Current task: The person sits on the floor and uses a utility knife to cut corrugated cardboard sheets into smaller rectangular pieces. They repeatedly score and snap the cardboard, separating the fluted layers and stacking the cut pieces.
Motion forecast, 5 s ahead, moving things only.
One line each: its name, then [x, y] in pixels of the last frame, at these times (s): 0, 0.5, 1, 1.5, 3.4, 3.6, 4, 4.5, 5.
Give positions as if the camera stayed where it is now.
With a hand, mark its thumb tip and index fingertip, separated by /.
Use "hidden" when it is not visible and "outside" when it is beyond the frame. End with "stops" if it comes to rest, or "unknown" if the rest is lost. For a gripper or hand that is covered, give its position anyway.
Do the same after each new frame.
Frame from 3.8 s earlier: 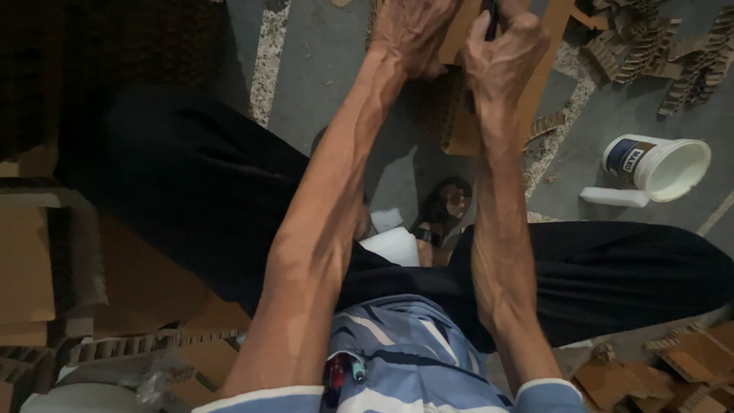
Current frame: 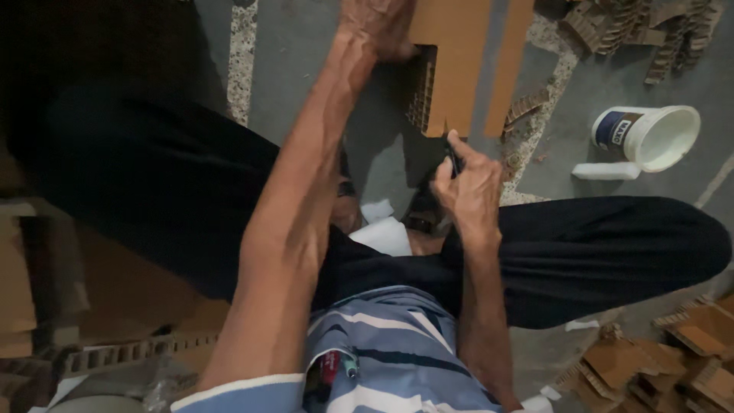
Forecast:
black and blue utility knife: [455, 163] [489, 181] [511, 171] [505, 139] [491, 82] [485, 84] [473, 97] [509, 98] [489, 113]
steel ruler: [491, 57] [496, 68] [504, 68] [501, 54] hidden hidden [510, 48] [510, 36] [478, 62]
L-shaped honeycomb cardboard piece: hidden hidden [473, 37] [459, 40] [448, 47] [447, 43] [451, 52] [462, 49] [458, 42]
right hand: [447, 159]/[455, 129] [483, 183]/[494, 160] [488, 150]/[500, 139] [486, 123]/[492, 118] [489, 27]/[495, 8] [483, 56]/[488, 32] [475, 95]/[475, 65] [499, 94]/[514, 86] [474, 99]/[487, 85]

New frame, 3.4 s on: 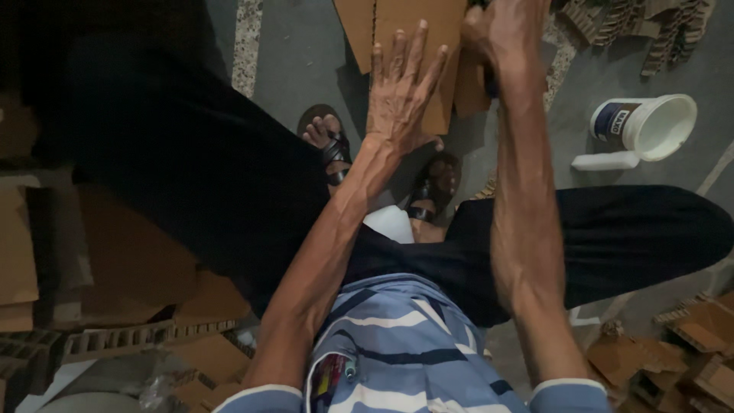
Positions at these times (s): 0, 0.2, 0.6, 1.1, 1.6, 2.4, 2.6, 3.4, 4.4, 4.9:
black and blue utility knife: [486, 67] [480, 69] [468, 81] [504, 82] [485, 98] [482, 97] [481, 97] [474, 91] stops
steel ruler: hidden hidden [505, 30] [505, 18] [473, 46] [469, 43] [470, 41] [467, 12] [469, 2] [468, 2]
left hand: [435, 142]/[445, 46] [435, 143]/[444, 46] [431, 133]/[445, 45] [444, 108]/[445, 22] unknown
right hand: [484, 9]/outside [478, 40]/[483, 15] [470, 78]/[470, 48] [495, 77]/[510, 70] [469, 84]/[482, 70] [466, 85]/[478, 69] [465, 85]/[477, 69] [459, 79]/[471, 74] [460, 76]/[472, 65] [459, 77]/[469, 65]

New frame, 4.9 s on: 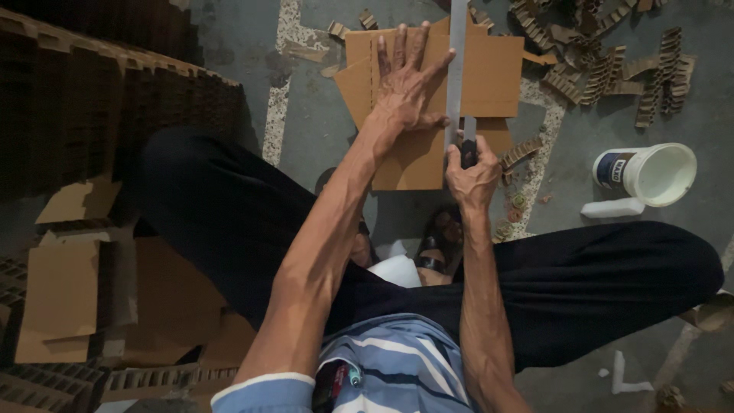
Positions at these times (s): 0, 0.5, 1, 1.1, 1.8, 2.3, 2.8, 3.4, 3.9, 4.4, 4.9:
black and blue utility knife: [468, 155] [473, 154] [474, 155] [474, 162] [467, 150] [470, 153] [473, 171] [467, 165] stops
steel ruler: [455, 89] [457, 87] [460, 87] [460, 95] [453, 81] [455, 86] [461, 104] [453, 100] stops
left hand: [443, 130]/[454, 50] [447, 126]/[454, 51] [447, 131]/[456, 53] [446, 132]/[455, 55] [444, 90]/[453, 53] [446, 96]/[455, 51] [453, 139]/[443, 44] [448, 133]/[432, 36] [447, 136]/[434, 36] [445, 135]/[454, 55] [444, 134]/[453, 55]
right hand: [453, 147]/[462, 137] [456, 146]/[468, 141] [456, 147]/[468, 138] [456, 149]/[471, 145] [451, 145]/[464, 144] [451, 149]/[467, 141] [459, 160]/[470, 157] [452, 155]/[460, 142] stops

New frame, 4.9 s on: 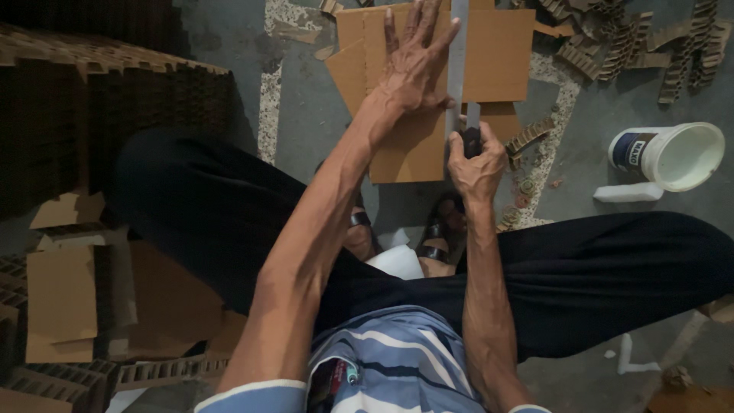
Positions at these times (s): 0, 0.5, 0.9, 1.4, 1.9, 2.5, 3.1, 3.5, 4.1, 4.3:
black and blue utility knife: [471, 143] [487, 118] [474, 72] [477, 60] [475, 93] [475, 139] [506, 129] [493, 102] [473, 62] [476, 55]
steel ruler: [455, 73] [455, 77] [457, 78] [457, 78] [457, 80] [463, 68] [506, 59] [511, 31] [512, 26] [516, 15]
left hand: [446, 111]/[456, 20] [445, 107]/[455, 15] [448, 84]/[460, 14] [443, 106]/[461, 21] [444, 105]/[459, 18] [450, 105]/[463, 11] outside [487, 217]/[513, 144] [419, 201]/[429, 94] [425, 197]/[433, 93]
right hand: [454, 134]/[464, 119] [479, 122]/[485, 97] [470, 67]/[482, 40] [475, 50]/[479, 27] [472, 87]/[474, 65] [458, 135]/[477, 127] [492, 125]/[510, 110] [486, 105]/[498, 78] [470, 59]/[481, 28] [471, 53]/[479, 28]

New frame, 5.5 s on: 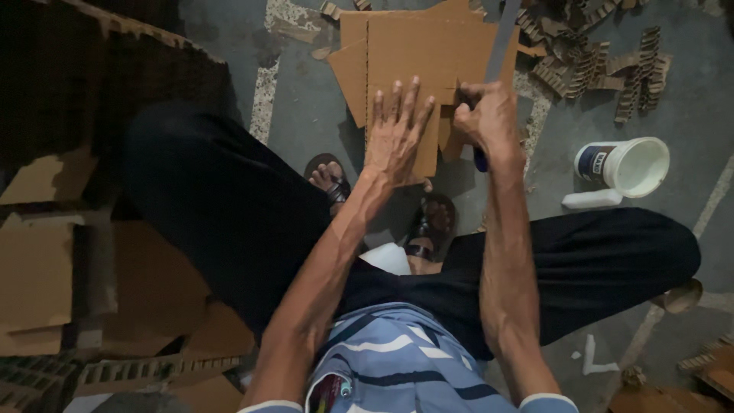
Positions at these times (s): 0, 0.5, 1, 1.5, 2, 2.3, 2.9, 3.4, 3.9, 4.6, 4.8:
black and blue utility knife: [468, 115] [472, 111] [462, 72] [454, 61] [455, 83] [456, 118] [491, 147] [486, 132] [495, 135] [558, 192] [558, 192]
steel ruler: [500, 48] [503, 45] [508, 33] [505, 34] [506, 39] [502, 62] [496, 79] [455, 68] [467, 60] [499, 97] [499, 97]
L-shaped honeycomb cardboard piece: [429, 85] [429, 85] [429, 85] [429, 85] [429, 85] [429, 85] [429, 92] [351, 56] [377, 67] [415, 189] [420, 200]
left hand: [421, 190]/[430, 97] [421, 192]/[430, 98] [419, 189]/[431, 96] [421, 192]/[430, 96] [420, 189]/[429, 96] [419, 182]/[430, 95] [382, 148]/[356, 141] [318, 151]/[311, 145] [370, 165]/[366, 151] [382, 202]/[334, 143] [386, 201]/[379, 162]
right hand: [466, 108]/[466, 85] [468, 103]/[468, 82] [463, 70]/[476, 41] [453, 60]/[463, 34] [447, 88]/[449, 74] [447, 116]/[450, 96] [470, 139]/[485, 118] [469, 127]/[485, 102] [481, 129]/[490, 109] [518, 218]/[521, 187] [517, 211]/[510, 181]

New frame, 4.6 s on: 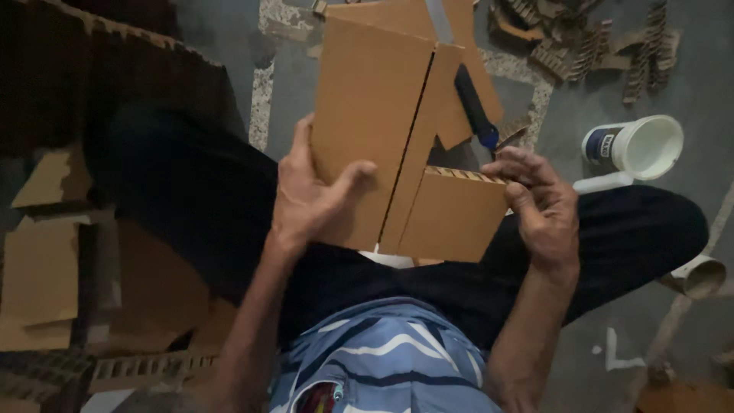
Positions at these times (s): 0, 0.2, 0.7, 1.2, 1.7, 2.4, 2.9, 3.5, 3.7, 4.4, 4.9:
L-shaped honeycomb cardboard piece: [401, 155] [408, 165] [420, 177] [417, 186] [417, 181] [417, 186] [466, 185] [460, 197] [450, 206] [442, 190] [425, 208]
narrow cardboard strip: hidden hidden hidden hidden hidden hidden [409, 219] [429, 219] [433, 214] [448, 203] [472, 156]
left hand: [367, 165]/[321, 114] [369, 162]/[366, 131] [390, 176]/[384, 152] [395, 172]/[401, 165] [401, 175]/[402, 167] [411, 216]/[403, 185] [402, 256]/[401, 223] [417, 256]/[420, 238] [419, 253]/[416, 235] [422, 240]/[429, 211] [429, 248]/[435, 220]
right hand: [511, 183]/[511, 152] [510, 176]/[500, 146] [438, 219]/[439, 202] [499, 198]/[440, 194] [514, 166]/[460, 156] [525, 174]/[471, 133] [420, 226]/[426, 193] [405, 221]/[413, 203] [423, 209]/[416, 194] [433, 230]/[448, 165] [450, 164]/[454, 160]

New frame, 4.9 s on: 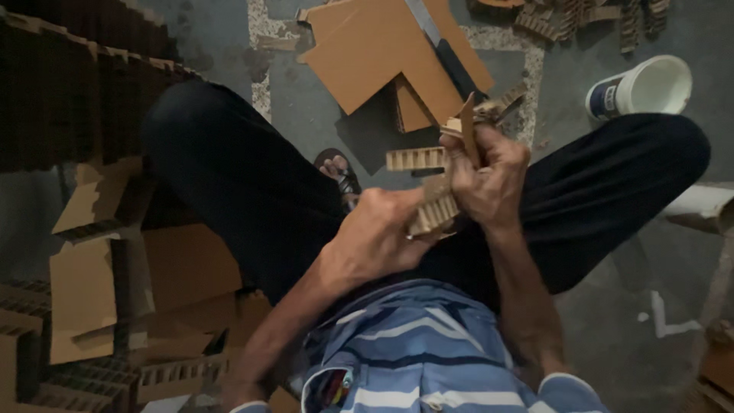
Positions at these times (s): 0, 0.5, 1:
L-shaped honeycomb cardboard piece: [430, 193] [415, 198] [429, 176]
narrow cardboard strip: [470, 132] [436, 155] [631, 56]
left hand: [438, 232]/[440, 203] [406, 228]/[408, 199] [404, 227]/[407, 195]
right hand: [449, 145]/[453, 140] [447, 196]/[447, 155] [575, 109]/[572, 85]

